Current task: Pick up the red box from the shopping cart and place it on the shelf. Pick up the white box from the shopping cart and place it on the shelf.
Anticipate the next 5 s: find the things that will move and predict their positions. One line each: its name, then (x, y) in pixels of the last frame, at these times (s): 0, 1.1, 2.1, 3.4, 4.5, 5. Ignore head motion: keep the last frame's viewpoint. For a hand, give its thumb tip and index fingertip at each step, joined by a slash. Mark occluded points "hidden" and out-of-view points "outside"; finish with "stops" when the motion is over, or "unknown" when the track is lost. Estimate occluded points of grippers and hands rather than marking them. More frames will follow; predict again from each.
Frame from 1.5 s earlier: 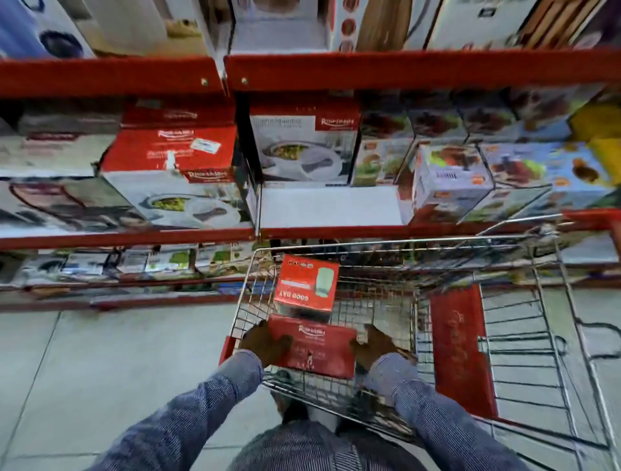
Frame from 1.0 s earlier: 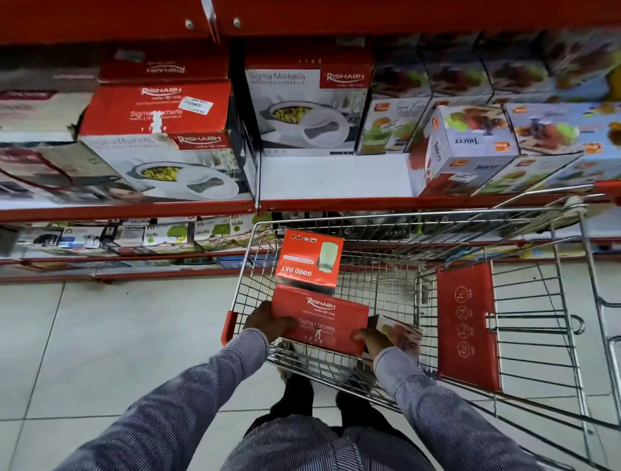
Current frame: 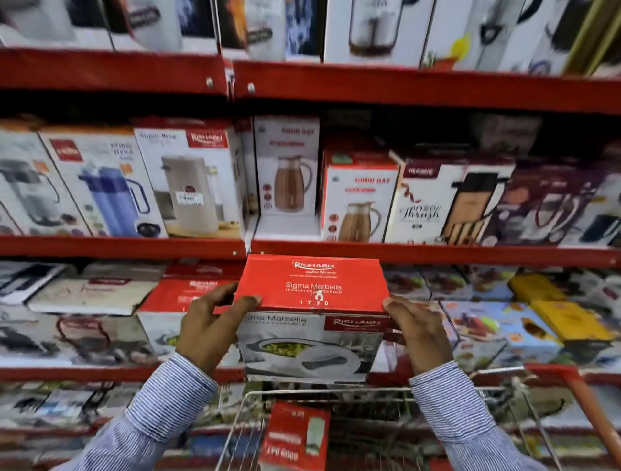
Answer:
red Rishabh casserole box: (312, 317) (304, 317) (303, 308) stops
white Good Day flask box with orange top: (295, 439) (295, 439) (295, 439) (304, 387) (279, 185) (284, 180)
left hand: (259, 297)/(254, 283) (266, 321)/(254, 310) (275, 396)/(268, 379) (270, 369)/(267, 350) (239, 189)/(226, 143) (247, 177)/(233, 135)
right hand: (383, 301)/(374, 298) (352, 319)/(349, 308) (354, 380)/(349, 375) (344, 356)/(347, 342) (322, 191)/(332, 141) (322, 181)/(335, 138)

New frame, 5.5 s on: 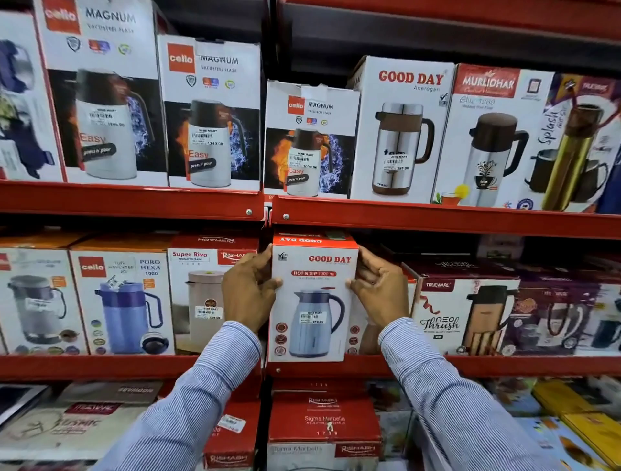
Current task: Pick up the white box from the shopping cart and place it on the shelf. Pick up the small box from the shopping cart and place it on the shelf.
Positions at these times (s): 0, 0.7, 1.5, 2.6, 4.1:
left hand: (279, 278)/(275, 243) (276, 285)/(275, 253) outside/(291, 466) outside outside
right hand: (348, 288)/(356, 247) (340, 289)/(350, 255) (396, 432)/(393, 410) outside outside

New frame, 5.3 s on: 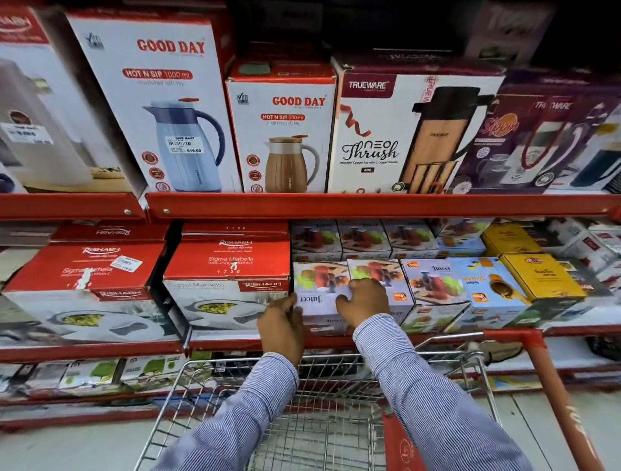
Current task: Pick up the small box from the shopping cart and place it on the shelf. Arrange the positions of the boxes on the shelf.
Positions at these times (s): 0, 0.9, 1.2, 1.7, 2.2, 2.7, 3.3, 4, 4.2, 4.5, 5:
red Rishabh casserole box: (229, 284) (229, 284) (229, 284) (229, 284) (231, 286) (230, 287) (228, 292) (213, 294) stops
small lavender juicer box: (322, 294) (326, 299) (327, 298) (326, 295) (288, 285) stops
left hand: (298, 310)/(295, 296) (319, 301)/(317, 272) (312, 319)/(325, 262) (326, 306)/(328, 272) (195, 322)/(184, 318) (191, 323)/(175, 306) (186, 330)/(174, 312) (145, 186)/(124, 174) (152, 186)/(133, 166) (156, 187)/(146, 165) (153, 186)/(143, 163)
right hand: (340, 298)/(351, 305) (337, 315)/(337, 255) (342, 314)/(339, 259) (337, 318)/(337, 262) (273, 305)/(285, 283) (282, 320)/(289, 292) (280, 328)/(287, 297) (211, 203)/(232, 175) stops

